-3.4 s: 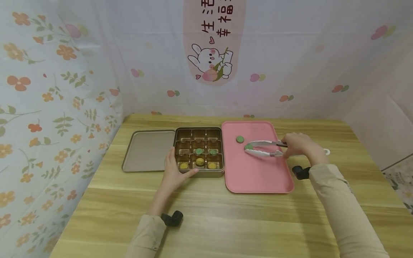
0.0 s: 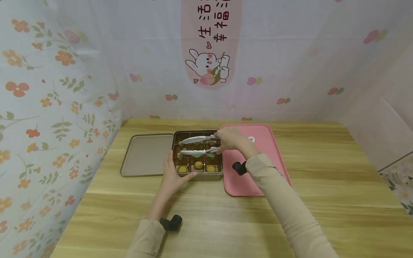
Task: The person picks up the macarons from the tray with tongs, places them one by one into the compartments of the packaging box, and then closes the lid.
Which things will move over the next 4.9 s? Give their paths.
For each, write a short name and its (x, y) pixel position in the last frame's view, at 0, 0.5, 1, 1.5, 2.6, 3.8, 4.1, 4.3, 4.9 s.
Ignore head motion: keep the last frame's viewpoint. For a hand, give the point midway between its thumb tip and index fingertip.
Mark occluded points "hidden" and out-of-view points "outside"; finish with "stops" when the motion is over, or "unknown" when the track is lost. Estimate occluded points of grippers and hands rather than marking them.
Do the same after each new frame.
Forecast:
metal tongs with white tips: (208, 145) (232, 135) (258, 144) (261, 148) (269, 151) (272, 153) (273, 152) (271, 150) (258, 139)
green macaron: (238, 142) (238, 142) (238, 142) (238, 141) (244, 146) (247, 148) (247, 148) (244, 145) (231, 134)
right hand: (218, 147) (239, 143) (265, 150) (270, 155) (280, 159) (285, 161) (285, 160) (284, 157) (269, 148)

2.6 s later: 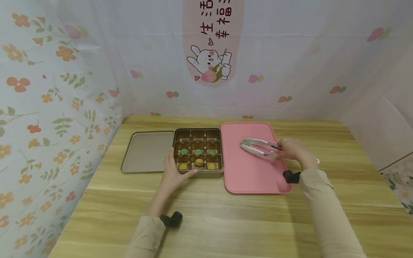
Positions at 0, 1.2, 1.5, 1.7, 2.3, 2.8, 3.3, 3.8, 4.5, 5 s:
metal tongs with white tips: (270, 149) (273, 151) (274, 150) (272, 148) (259, 137) (241, 134) (241, 135) (247, 134) (287, 135) (301, 147)
green macaron: (245, 143) (248, 146) (248, 146) (245, 143) (232, 132) (214, 132) (215, 135) (216, 139) stops
right hand: (281, 157) (286, 159) (286, 158) (285, 155) (270, 146) (253, 142) (250, 142) (254, 139) (288, 143) (299, 154)

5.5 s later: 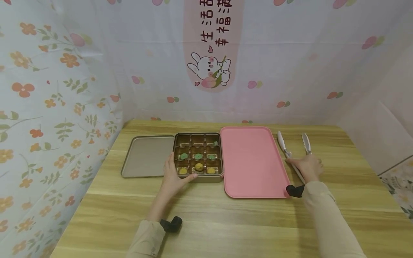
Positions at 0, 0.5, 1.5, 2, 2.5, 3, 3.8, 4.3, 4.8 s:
square metal box lid: (149, 156) (149, 156) (149, 156) (149, 156) (149, 156) (148, 155) (145, 155) (140, 158) (133, 153)
right hand: (299, 163) (300, 147) (183, 144) (154, 159) (157, 161) (158, 162) (160, 160) (159, 159) (160, 152)

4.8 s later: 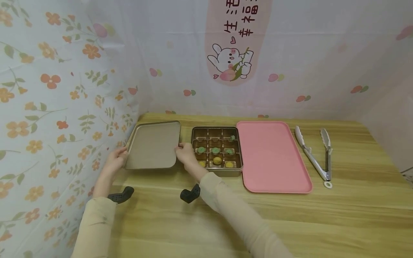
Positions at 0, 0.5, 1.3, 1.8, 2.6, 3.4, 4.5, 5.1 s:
square metal box lid: (153, 145) (171, 142) (206, 136) (215, 129) (217, 116) (220, 121) (217, 138) (216, 142)
right hand: (179, 146) (197, 142) (233, 137) (241, 133) (248, 124) (253, 124) (244, 129) (239, 137)

